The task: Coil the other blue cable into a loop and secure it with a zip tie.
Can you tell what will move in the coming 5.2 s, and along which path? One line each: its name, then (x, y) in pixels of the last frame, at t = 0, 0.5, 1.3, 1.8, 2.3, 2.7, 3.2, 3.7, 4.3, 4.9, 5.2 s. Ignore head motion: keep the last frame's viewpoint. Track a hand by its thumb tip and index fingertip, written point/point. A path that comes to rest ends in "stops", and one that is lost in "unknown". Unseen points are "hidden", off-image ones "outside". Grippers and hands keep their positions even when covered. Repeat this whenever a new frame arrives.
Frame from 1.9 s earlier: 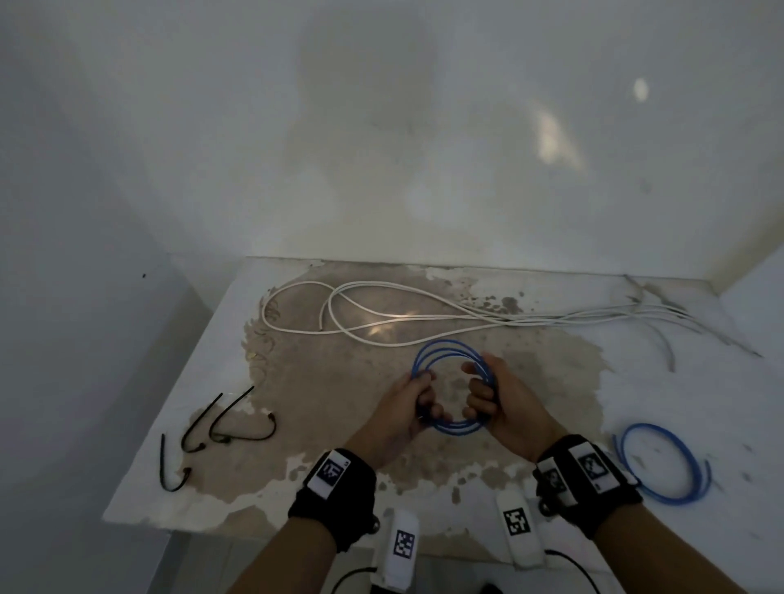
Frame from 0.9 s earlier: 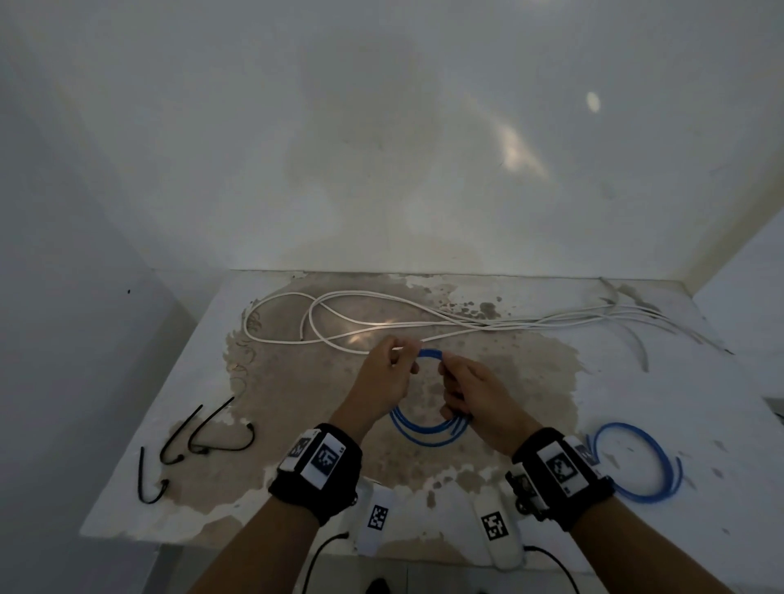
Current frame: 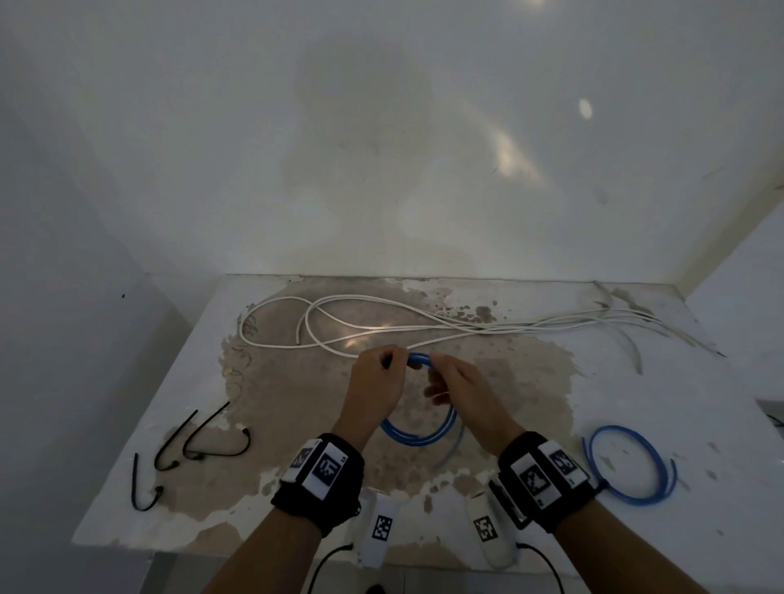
blue cable: (420, 400) (434, 384) (398, 425) (400, 428) (415, 426) (432, 408) (470, 369) (499, 369) (503, 355) (500, 356) (498, 366)
black zip tie: (228, 453) (228, 453) (228, 453) (260, 464) (310, 431) (385, 382) (448, 362) (525, 343) (509, 331) (504, 328) (502, 336)
left hand: (401, 345)/(415, 369) (395, 340)/(420, 356) (232, 469)/(224, 447) (262, 454)/(258, 456) (313, 415)/(314, 403) (361, 372)/(367, 368) (445, 361)/(449, 366) (480, 355)/(488, 356) (483, 337)/(488, 329) (478, 334)/(484, 324) (483, 342)/(489, 334)
right hand: (433, 354)/(426, 381) (454, 336)/(436, 356) (403, 380)/(406, 410) (405, 386)/(406, 413) (421, 382)/(422, 410) (443, 369)/(435, 397) (492, 358)/(472, 389) (515, 345)/(504, 333) (525, 344)/(507, 317) (524, 341)/(501, 319) (519, 347)/(500, 327)

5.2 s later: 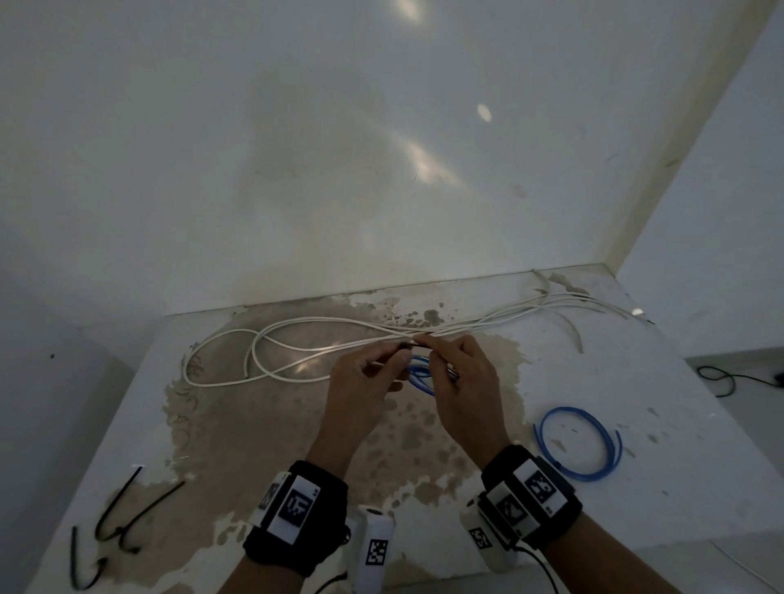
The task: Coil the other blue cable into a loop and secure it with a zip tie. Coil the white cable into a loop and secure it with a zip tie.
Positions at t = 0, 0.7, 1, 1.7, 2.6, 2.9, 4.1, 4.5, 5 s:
blue cable: (423, 374) (428, 378) (436, 388) (455, 345) (484, 405) (483, 421) (493, 447) stops
black zip tie: (410, 345) (420, 352) (433, 359) (448, 357) (481, 392) (508, 414) (491, 464) stops
white cable: (347, 344) (347, 344) (347, 344) (347, 344) (347, 344) (347, 344) (347, 344) (347, 344) (360, 331)
left hand: (404, 352)/(410, 343) (409, 345)/(418, 346) (417, 348)/(421, 362) (428, 345)/(428, 368) (429, 424)/(436, 437) (406, 462)/(410, 476) unknown
right hand: (440, 352)/(422, 334) (434, 355)/(424, 330) (430, 357)/(425, 352) (464, 355)/(458, 346) (500, 413)/(501, 409) (496, 441)/(503, 447) unknown

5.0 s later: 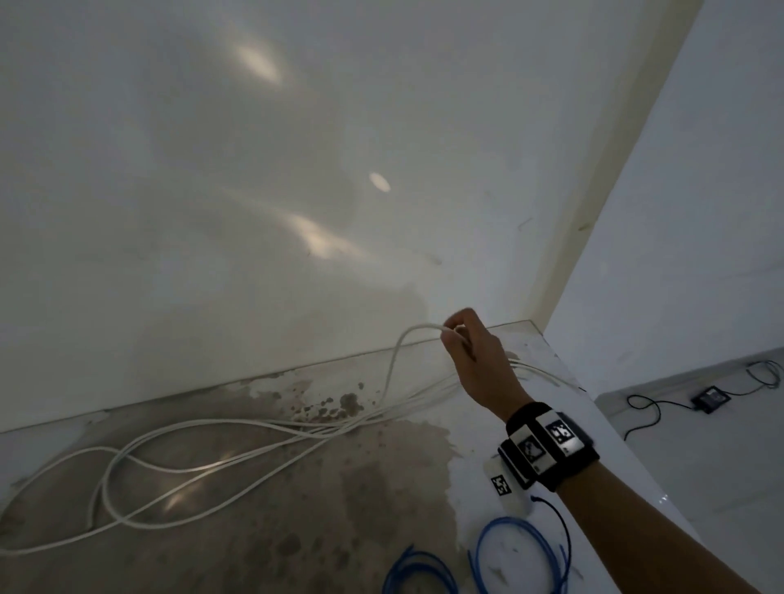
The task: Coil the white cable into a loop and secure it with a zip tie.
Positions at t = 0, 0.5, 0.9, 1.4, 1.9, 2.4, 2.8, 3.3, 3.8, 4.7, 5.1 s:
white cable: (244, 457) (249, 456) (257, 455) (279, 375) (271, 357) (256, 306) (247, 336) (286, 397) (274, 415) (421, 266) (294, 373)

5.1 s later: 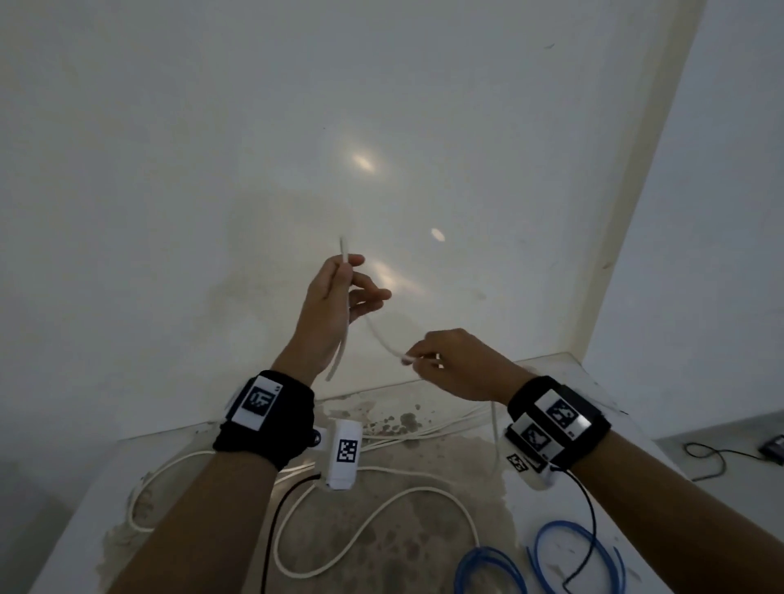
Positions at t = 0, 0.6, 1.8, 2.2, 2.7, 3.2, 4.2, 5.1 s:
white cable: (398, 355) (405, 334) (419, 362) (414, 327) (330, 376) (319, 378) (326, 362) (343, 358)
left hand: (343, 265)/(364, 264) (380, 318)/(395, 357) (405, 348)/(402, 332) (388, 293)/(402, 302) (274, 314)/(294, 317) (268, 317)/(289, 323) (300, 323)/(302, 332) (315, 331)/(326, 348)
right hand: (416, 362)/(406, 363) (400, 331)/(397, 327) (424, 323)/(428, 346) (450, 295)/(441, 294) (450, 377)/(459, 400) (441, 304)/(455, 328) (377, 420)/(372, 439) (397, 265)/(389, 274)

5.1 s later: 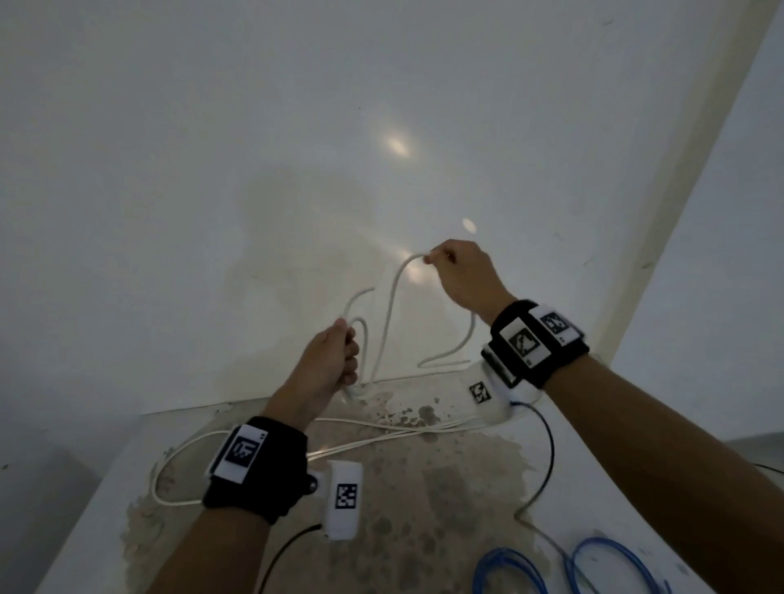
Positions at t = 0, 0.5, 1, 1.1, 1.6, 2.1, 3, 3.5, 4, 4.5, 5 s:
white cable: (371, 349) (365, 355) (349, 371) (341, 375) (383, 364) (385, 370) (438, 448) (441, 485) (441, 507) (452, 527) (414, 561)
left hand: (343, 320)/(354, 338) (350, 319)/(360, 328) (333, 326)/(323, 338) (327, 329)/(317, 342) (377, 323)/(400, 348) (363, 328)/(366, 339) (417, 398)/(415, 423) (427, 420)/(439, 381) (418, 431)/(427, 459) (425, 449)/(450, 453) (398, 484)/(403, 500)
right hand: (431, 255)/(422, 265) (381, 378)/(372, 367) (456, 419)/(468, 441) (465, 400)/(481, 422) (394, 358)/(376, 346) (419, 450)/(401, 445) (452, 404)/(440, 411) (450, 433)/(440, 417) (444, 452)/(437, 409) (455, 472)/(457, 410) (412, 514)/(408, 463)

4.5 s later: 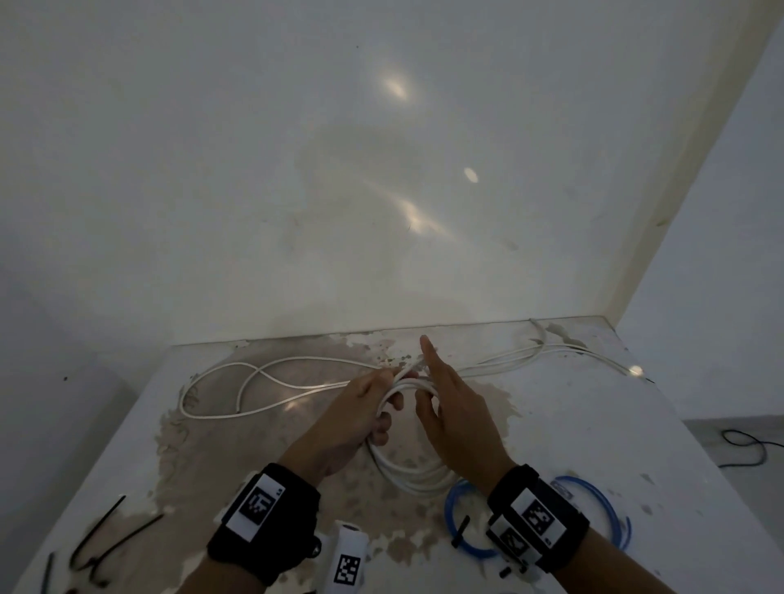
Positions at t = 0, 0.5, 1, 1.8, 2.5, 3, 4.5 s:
white cable: (410, 435) (379, 462) (332, 446) (300, 454) (296, 486) (283, 459) (368, 435)
black zip tie: (119, 544) (119, 544) (119, 544) (119, 544) (125, 536) (255, 478) (355, 400)
left hand: (393, 369)/(418, 376) (370, 399)/(375, 415) (294, 400)/(318, 417) (276, 405)/(291, 412) (115, 556)/(114, 552) (254, 479)/(249, 489) (349, 405)/(354, 406)
right hand: (419, 391)/(426, 338) (379, 423)/(384, 385) (353, 410)/(358, 431) (310, 408)/(311, 447) (316, 448)/(316, 476) (291, 432)/(301, 460) (378, 410)/(371, 399)

